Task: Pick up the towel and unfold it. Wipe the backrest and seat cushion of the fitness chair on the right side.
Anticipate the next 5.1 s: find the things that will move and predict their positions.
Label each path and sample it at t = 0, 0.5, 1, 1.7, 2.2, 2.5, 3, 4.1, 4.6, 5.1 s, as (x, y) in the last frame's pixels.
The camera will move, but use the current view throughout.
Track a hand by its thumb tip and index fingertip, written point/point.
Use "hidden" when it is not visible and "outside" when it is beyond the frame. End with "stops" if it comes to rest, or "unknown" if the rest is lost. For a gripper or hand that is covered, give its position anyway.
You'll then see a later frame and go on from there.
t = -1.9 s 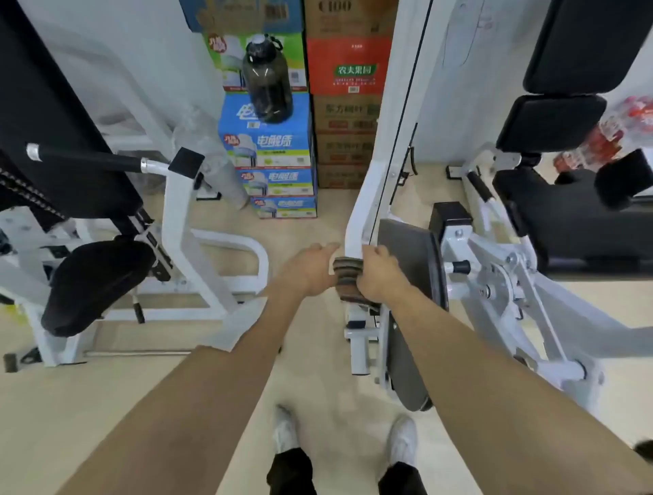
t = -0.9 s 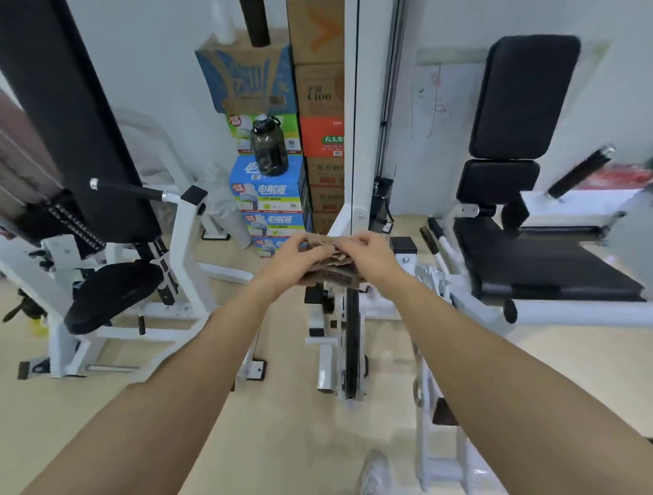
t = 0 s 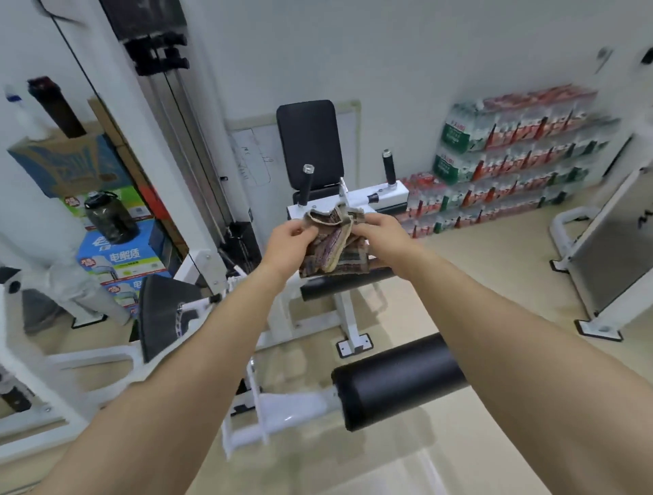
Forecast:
striped multicolored towel: (334, 243) (543, 206) (525, 162) (445, 131) (365, 124) (324, 121) (303, 114) (323, 111) (303, 109) (290, 125)
left hand: (317, 228)/(322, 234) (505, 167)/(507, 166) (510, 165)/(509, 166) (443, 126)/(443, 126) (357, 111)/(359, 118) (323, 107)/(313, 120) (312, 113)/(300, 110) (336, 108)/(331, 109) (296, 101)/(297, 109) (286, 121)/(282, 129)
right hand: (350, 227)/(345, 232) (548, 151)/(534, 159) (517, 116)/(511, 124) (430, 100)/(431, 106) (361, 100)/(358, 106) (337, 94)/(332, 94) (309, 95)/(305, 100) (336, 107)/(334, 108) (318, 98)/(314, 103) (318, 102)/(313, 102)

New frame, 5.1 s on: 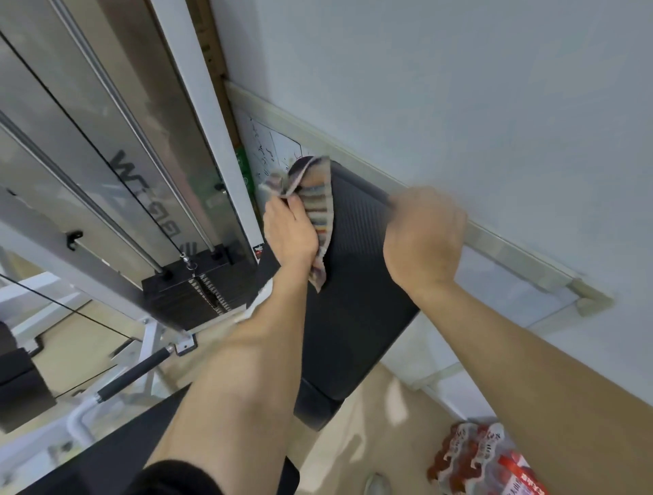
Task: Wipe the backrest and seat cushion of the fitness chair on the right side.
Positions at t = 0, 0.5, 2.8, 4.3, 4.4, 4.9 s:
striped multicolored towel: (309, 207) (310, 209) (315, 337) (403, 243) (400, 248) (352, 342)
left hand: (289, 199)/(288, 202) (328, 220)/(311, 208) (337, 340)/(317, 327) (441, 297)/(456, 270) (422, 311)/(441, 275) (324, 386)/(347, 366)
right hand: (408, 218)/(399, 204) (360, 239)/(361, 206) (386, 373)/(389, 356) (478, 286)/(500, 264) (447, 279)/(466, 257) (361, 372)/(374, 348)

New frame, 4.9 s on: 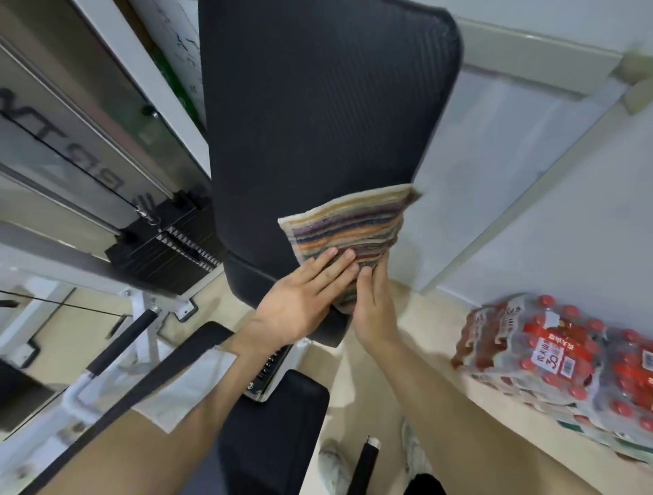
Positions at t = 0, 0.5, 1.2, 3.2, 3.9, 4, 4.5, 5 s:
striped multicolored towel: (349, 233) (344, 272) (264, 280) (294, 317) (340, 318) (340, 316) (341, 328) (333, 349)
left hand: (328, 292)/(349, 261) (334, 306)/(341, 274) (265, 293)/(255, 271) (301, 314)/(309, 313) (356, 339)/(364, 325) (347, 334)/(356, 324) (336, 345)/(333, 340) (322, 346)/(327, 341)
right hand: (367, 260)/(376, 233) (366, 266)/(374, 252) (270, 319)/(283, 293) (329, 355)/(327, 358) (367, 321)/(358, 307) (370, 312)/(385, 295) (353, 315)/(336, 316) (342, 350)/(333, 346)

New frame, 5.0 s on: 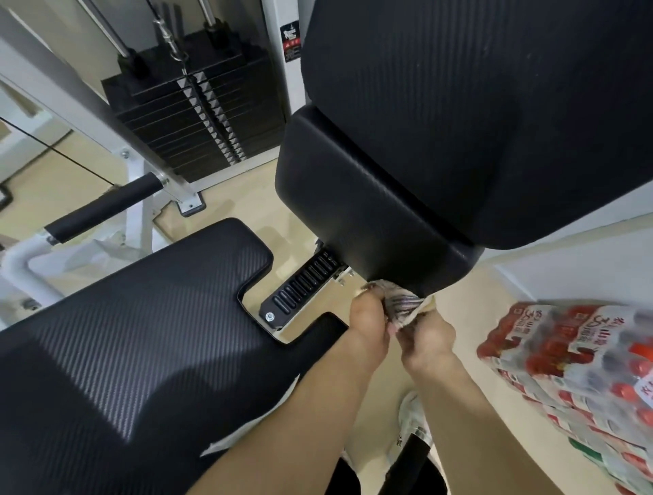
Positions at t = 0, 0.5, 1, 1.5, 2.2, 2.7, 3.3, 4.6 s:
striped multicolored towel: (400, 304) (320, 239) (339, 250) outside (299, 124) (491, 22) (322, 148) (404, 250)
left hand: (384, 295)/(393, 292) (298, 221)/(305, 218) (330, 235)/(334, 242) (545, 52)/outside (293, 125)/(314, 128) (492, 104)/(521, 76) (324, 142)/(318, 121) (446, 279)/(460, 247)
right hand: (414, 309)/(406, 301) (314, 256)/(310, 251) (347, 259)/(336, 250) outside (305, 159)/(296, 87) (366, 238)/(360, 242) (340, 231)/(330, 229) (498, 280)/(488, 258)

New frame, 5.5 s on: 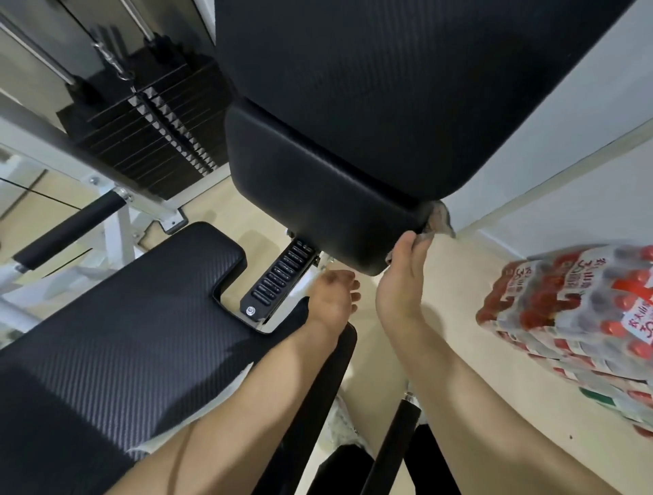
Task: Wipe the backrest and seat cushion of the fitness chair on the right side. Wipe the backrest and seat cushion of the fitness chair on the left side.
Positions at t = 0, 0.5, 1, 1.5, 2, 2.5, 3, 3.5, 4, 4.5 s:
striped multicolored towel: (433, 225) (339, 268) (282, 235) (226, 151) (209, 83) (380, 282) hidden hidden hidden hidden
left hand: (348, 278)/(358, 278) (319, 254)/(328, 255) (259, 225)/(269, 223) (224, 179)/(239, 164) (241, 118)/(238, 92) (352, 217)/(409, 202) unknown
right hand: (407, 233)/(420, 216) (380, 263)/(331, 252) (288, 255)/(279, 245) (290, 255)/(281, 255) (318, 244)/(304, 244) (461, 213)/(427, 231) unknown

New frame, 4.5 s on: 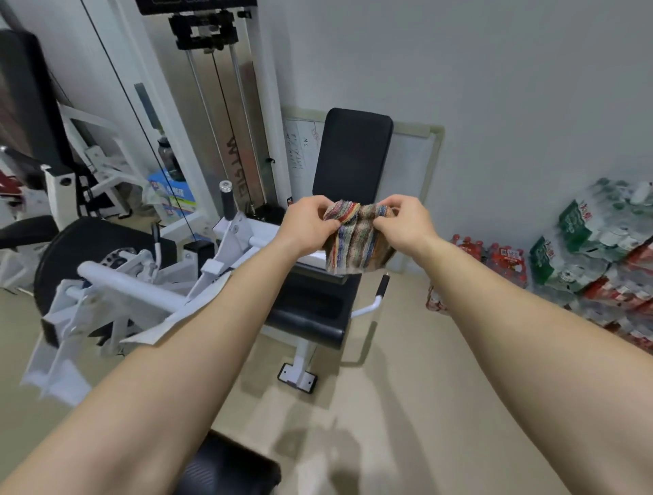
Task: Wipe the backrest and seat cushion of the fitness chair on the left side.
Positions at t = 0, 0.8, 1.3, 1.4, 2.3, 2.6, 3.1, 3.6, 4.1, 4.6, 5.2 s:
striped multicolored towel: (357, 238) (120, 364) outside outside outside outside outside outside (9, 22) outside (17, 59)
left hand: (337, 221)/(339, 216) (97, 344)/(95, 336) outside outside outside outside outside outside outside outside outside
right hand: (380, 218)/(371, 212) (141, 333)/(143, 327) outside outside outside outside outside outside (3, 23)/(17, 28) outside/(1, 26) (18, 79)/(12, 68)

